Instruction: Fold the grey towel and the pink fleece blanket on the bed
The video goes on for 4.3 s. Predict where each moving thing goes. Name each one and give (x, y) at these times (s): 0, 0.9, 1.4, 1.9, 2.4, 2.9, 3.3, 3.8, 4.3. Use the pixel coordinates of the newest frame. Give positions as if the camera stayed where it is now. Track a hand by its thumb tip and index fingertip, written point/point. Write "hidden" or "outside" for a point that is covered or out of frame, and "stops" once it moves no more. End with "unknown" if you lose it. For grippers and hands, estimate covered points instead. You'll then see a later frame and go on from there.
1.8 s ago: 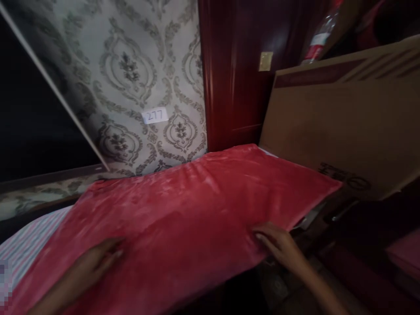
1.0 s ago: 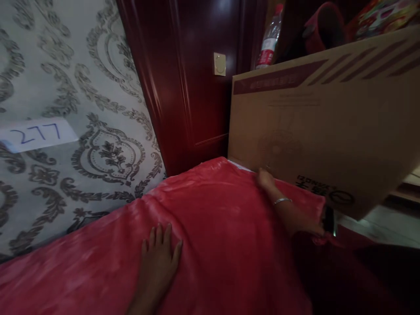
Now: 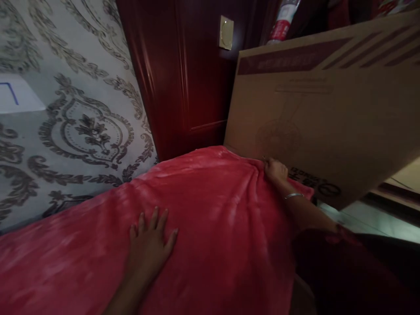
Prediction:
pink fleece blanket: (174, 236) (156, 248) (144, 256) (128, 275) (136, 279) (133, 289) (147, 266) (165, 233) (166, 228)
left hand: (172, 229)/(166, 212) (173, 227)/(165, 209) (198, 250)/(200, 229) outside/(251, 306) outside/(267, 300) outside (245, 267)/(244, 243) (217, 249)/(216, 222) (212, 260)/(215, 226)

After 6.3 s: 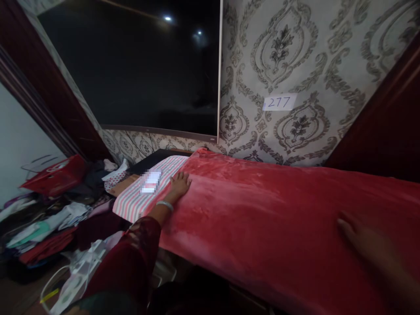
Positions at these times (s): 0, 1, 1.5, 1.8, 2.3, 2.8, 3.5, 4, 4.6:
pink fleece blanket: (308, 223) (293, 228) (297, 233) (297, 233) (283, 227) (283, 221) (285, 223) (279, 223) (286, 225)
left hand: (189, 181)/(188, 175) (187, 172)/(188, 167) (198, 177)/(200, 175) (199, 177)/(200, 176) (203, 177)/(202, 177) (198, 171)/(199, 173) (197, 168)/(196, 171) (199, 169)/(196, 175) (195, 173)/(193, 177)
right hand: (340, 218)/(335, 209) (313, 215)/(312, 207) (315, 215)/(314, 207) (317, 213)/(313, 206) (291, 201)/(289, 200) (297, 196)/(294, 198) (303, 195)/(299, 196) (291, 199)/(292, 201) (307, 206)/(306, 208)

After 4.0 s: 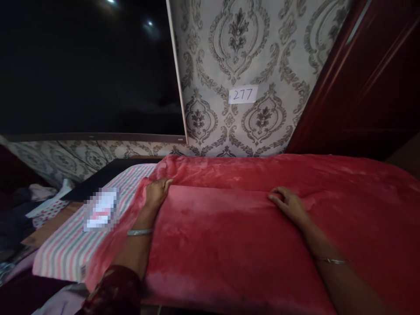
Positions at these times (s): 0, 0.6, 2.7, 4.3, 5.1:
pink fleece blanket: (266, 223) (274, 227) (267, 198) (280, 211) (293, 208)
left hand: (170, 179)/(168, 187) (165, 186)/(163, 191) unknown
right hand: (271, 193)/(271, 194) (288, 199)/(286, 200) (263, 174)/(258, 168) (260, 231)/(253, 223) (274, 240)/(263, 227)

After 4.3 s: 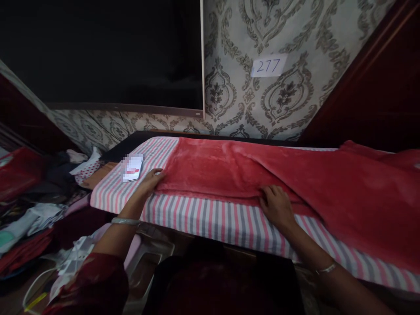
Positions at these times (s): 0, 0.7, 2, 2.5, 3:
pink fleece blanket: (282, 179) (294, 178) (279, 146) (277, 179) (248, 173)
left hand: (168, 173)/(165, 171) (168, 174)/(162, 163) (136, 137)/(142, 129) (135, 165)/(134, 163) (217, 194)/(222, 181)
right hand: (261, 195)/(256, 189) (272, 203)/(264, 193) (312, 156)/(300, 145) (281, 204)/(264, 190) (268, 203)/(257, 192)

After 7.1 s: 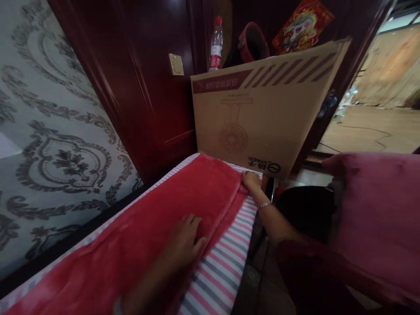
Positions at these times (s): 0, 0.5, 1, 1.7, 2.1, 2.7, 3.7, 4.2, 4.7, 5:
pink fleece blanket: (154, 236) (159, 225) (161, 226) (160, 227) (148, 236) (130, 252) (113, 289) (123, 278) (127, 286) (123, 279)
left hand: (199, 234)/(200, 223) (207, 231)/(204, 224) (201, 230)/(205, 228) (199, 238)/(204, 232) (200, 241)/(206, 232) (192, 261)/(205, 241) outside outside/(188, 314) outside outside/(192, 308)
right hand: (242, 174)/(243, 177) (249, 169)/(246, 169) (243, 166)/(238, 163) (247, 178)/(246, 175) (251, 176)/(254, 175) (258, 174)/(255, 171) (259, 177)/(259, 174) (259, 176)/(258, 173) (260, 171)/(257, 167) (259, 172)/(257, 169)

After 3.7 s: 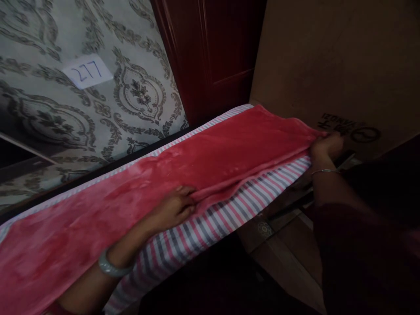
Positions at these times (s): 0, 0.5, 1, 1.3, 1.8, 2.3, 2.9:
pink fleece blanket: (164, 179) (170, 177) (171, 181) (170, 182) (164, 190) (152, 204) (153, 205)
left hand: (192, 206)/(194, 212) (199, 213)/(206, 211) (201, 214)/(208, 215) (194, 220)/(209, 208) (159, 242)/(164, 230) (141, 248)/(148, 243) (149, 253)/(151, 246)
right hand: (323, 140)/(325, 137) (324, 138)/(324, 136) (330, 133)/(328, 127) (326, 135)/(325, 131) unknown

